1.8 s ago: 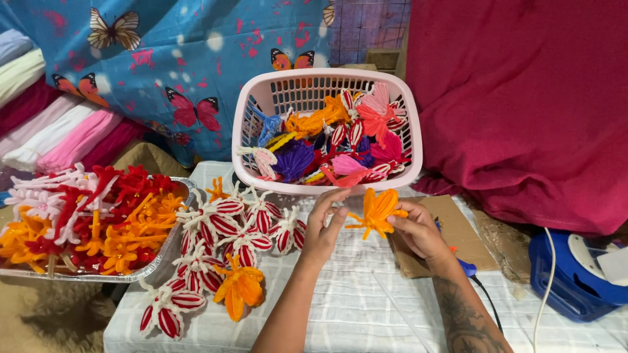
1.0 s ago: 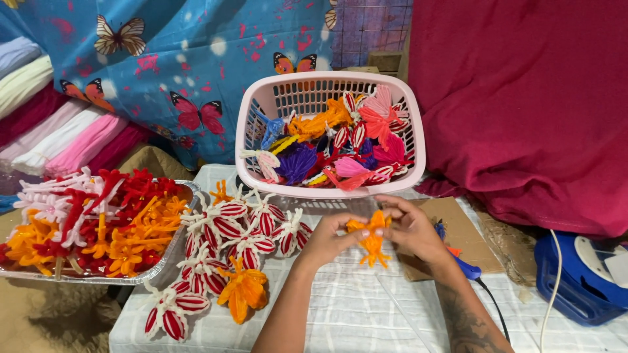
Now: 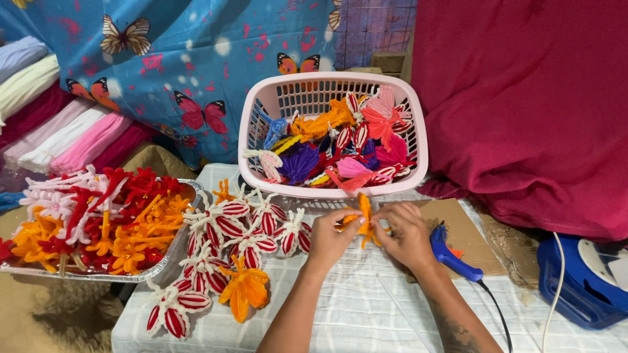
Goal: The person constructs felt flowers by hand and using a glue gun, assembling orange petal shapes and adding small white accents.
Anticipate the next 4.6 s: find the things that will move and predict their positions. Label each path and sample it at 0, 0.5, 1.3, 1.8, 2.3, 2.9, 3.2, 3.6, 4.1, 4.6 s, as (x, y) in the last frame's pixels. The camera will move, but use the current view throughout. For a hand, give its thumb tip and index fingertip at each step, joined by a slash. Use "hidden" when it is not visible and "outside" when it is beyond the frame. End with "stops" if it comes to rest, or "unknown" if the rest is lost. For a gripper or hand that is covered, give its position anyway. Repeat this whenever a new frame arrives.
left hand: (364, 218)/(362, 211) (364, 216)/(360, 208) (363, 219)/(362, 206) (349, 217)/(347, 206) (348, 216)/(347, 204) (347, 215)/(345, 202) (352, 217)/(351, 204) (360, 224)/(364, 209) (364, 230)/(368, 217) (373, 229)/(368, 222)
right hand: (374, 221)/(373, 220) (367, 224)/(368, 221) (410, 203)/(403, 204) (410, 193)/(408, 193) (403, 196)/(406, 187) (431, 199)/(428, 185) (418, 198)/(418, 186) (382, 221)/(381, 216) (375, 225)/(376, 226) (377, 226)/(377, 227)

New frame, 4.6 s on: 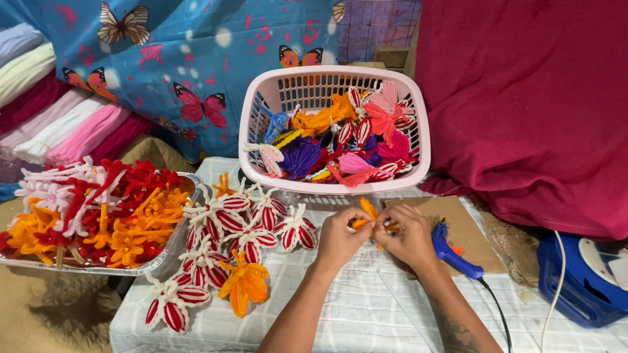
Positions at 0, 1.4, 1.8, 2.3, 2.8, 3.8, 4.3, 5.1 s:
orange pipe-cleaner flower: (368, 216) (382, 214) (378, 212) (391, 212) (373, 205) (360, 204) stops
left hand: (374, 225)/(370, 218) (371, 219)/(365, 196) (365, 217)/(365, 193) (374, 225)/(360, 186) (381, 231)/(373, 219) (368, 207)/(368, 210) (367, 206)/(368, 220) (376, 216)/(373, 221)
right hand: (379, 223)/(379, 224) (413, 199)/(423, 179) (383, 215)/(385, 193) (386, 222)/(384, 198) (377, 220)/(374, 204) (377, 221)/(374, 210) (369, 227)/(370, 213) (374, 230)/(377, 210)

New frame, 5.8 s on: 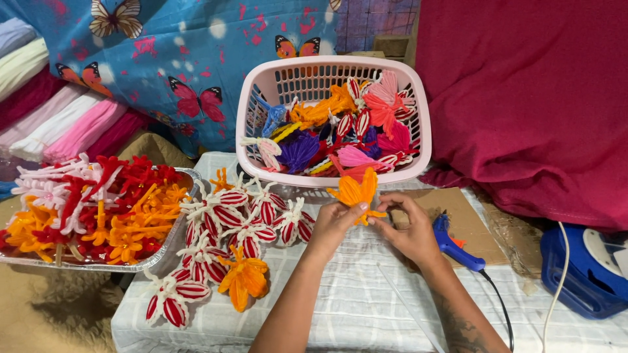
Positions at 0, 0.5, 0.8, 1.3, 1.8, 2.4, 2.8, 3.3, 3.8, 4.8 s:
orange pipe-cleaner flower: (358, 194) (342, 183) (342, 183) (349, 186) (343, 185) (358, 201) (363, 215) (335, 187) (340, 184) (343, 197)
left hand: (369, 203)/(366, 213) (342, 187)/(356, 195) (346, 189)/(360, 191) (360, 194)/(366, 196) (360, 197)/(362, 195) (376, 220)/(374, 207) (375, 219)/(369, 206) (353, 200)/(353, 195) (338, 194)/(356, 195) (347, 214)/(363, 206)
right hand: (371, 219)/(381, 195) (384, 210)/(384, 206) (371, 219)/(362, 207) (375, 218)/(364, 204) (370, 218)/(364, 201) (395, 210)/(382, 205) (394, 211)/(386, 210) (410, 202)/(411, 206) (389, 204)/(390, 196) (392, 209)/(389, 210)

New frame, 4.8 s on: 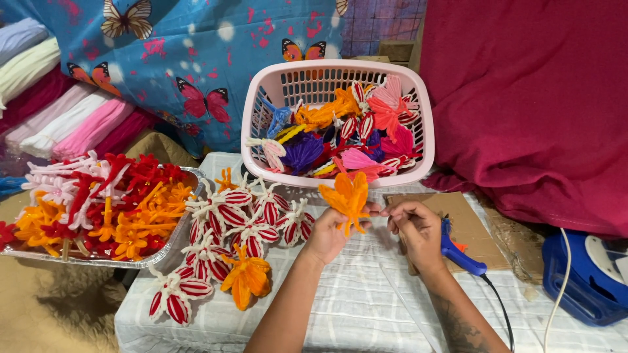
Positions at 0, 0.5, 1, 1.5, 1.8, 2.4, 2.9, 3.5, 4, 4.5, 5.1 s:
orange pipe-cleaner flower: (347, 199) (349, 199) (377, 232) (379, 228) (379, 230) (377, 237) (386, 238) (393, 234) (342, 232) (306, 258) (298, 253)
left hand: (350, 216)/(367, 209) (364, 220)/(355, 217) (382, 254)/(376, 217) (378, 233)/(370, 219) (386, 238)/(379, 215) (380, 238)/(378, 224) (390, 241)/(387, 220) (387, 243)/(387, 226) (332, 251)/(318, 225) (303, 261)/(302, 226) (359, 241)/(361, 232)
right hand: (395, 212)/(392, 213) (379, 224)/(381, 190) (362, 254)/(363, 215) (356, 246)/(366, 203) (355, 246)/(362, 204) (358, 244)/(358, 217) (361, 250)/(358, 222) (352, 239)/(366, 212) (366, 266)/(360, 207) (373, 243)/(368, 240) (375, 230)/(376, 225)

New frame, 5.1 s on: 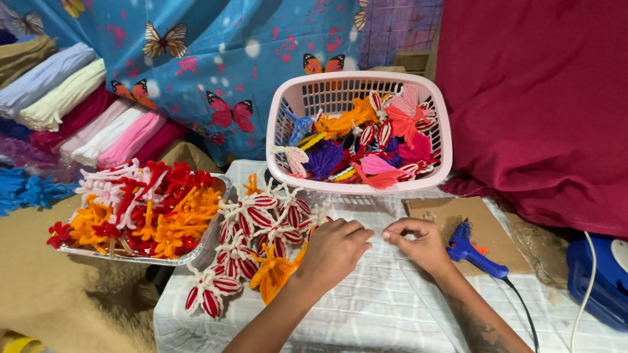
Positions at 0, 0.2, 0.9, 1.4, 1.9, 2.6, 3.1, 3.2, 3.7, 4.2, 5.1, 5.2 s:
left hand: (368, 245)/(370, 236) (380, 236)/(379, 238) (392, 220)/(392, 216) (386, 225)/(386, 224) (385, 225)/(385, 225) (383, 238)/(381, 237) (385, 218)/(387, 217) (385, 219)/(389, 218) (389, 222)/(392, 221) (392, 226)/(393, 224) (382, 226)/(387, 233) (374, 217)/(381, 228)
right hand: (384, 235)/(385, 230) (384, 238)/(386, 234) (397, 220)/(398, 218) (394, 230)/(393, 226) (395, 228)/(392, 226) (393, 237)/(390, 237) (393, 229)/(389, 216) (390, 233)/(386, 217) (397, 222)/(398, 217) (397, 225)/(416, 228) (389, 242)/(388, 218) (393, 235)/(396, 220)

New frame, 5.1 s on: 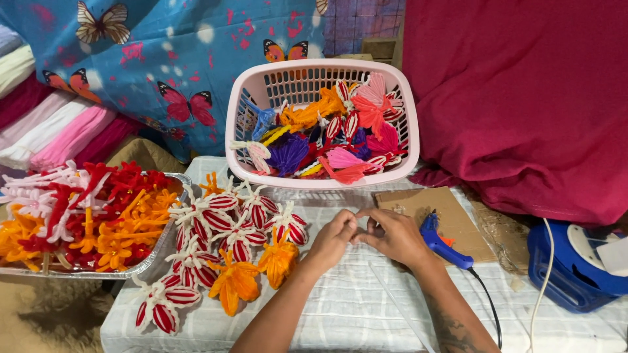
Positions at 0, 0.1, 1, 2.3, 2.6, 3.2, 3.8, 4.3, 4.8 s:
orange pipe-cleaner flower: (301, 116) (301, 116) (314, 111) (304, 63) (399, 180) (373, 226) (377, 224) stops
blue hot glue gun: (439, 243) (439, 243) (439, 243) (439, 243) (439, 243) (439, 243) (449, 240) (472, 210) (431, 200)
left hand: (351, 223)/(357, 230) (343, 215)/(350, 226) (312, 113)/(311, 105) (282, 80)/(285, 72) (386, 211)/(387, 199) (371, 222)/(360, 218) (379, 218)/(371, 222) (371, 217)/(365, 204) (369, 218)/(363, 209)
right hand: (359, 239)/(357, 215) (363, 232)/(366, 217) (351, 249)/(355, 246) (360, 239)/(359, 230) (418, 198)/(411, 184) (415, 219)/(412, 197) (453, 259)/(464, 244) (468, 220)/(463, 236) (431, 210)/(418, 223)

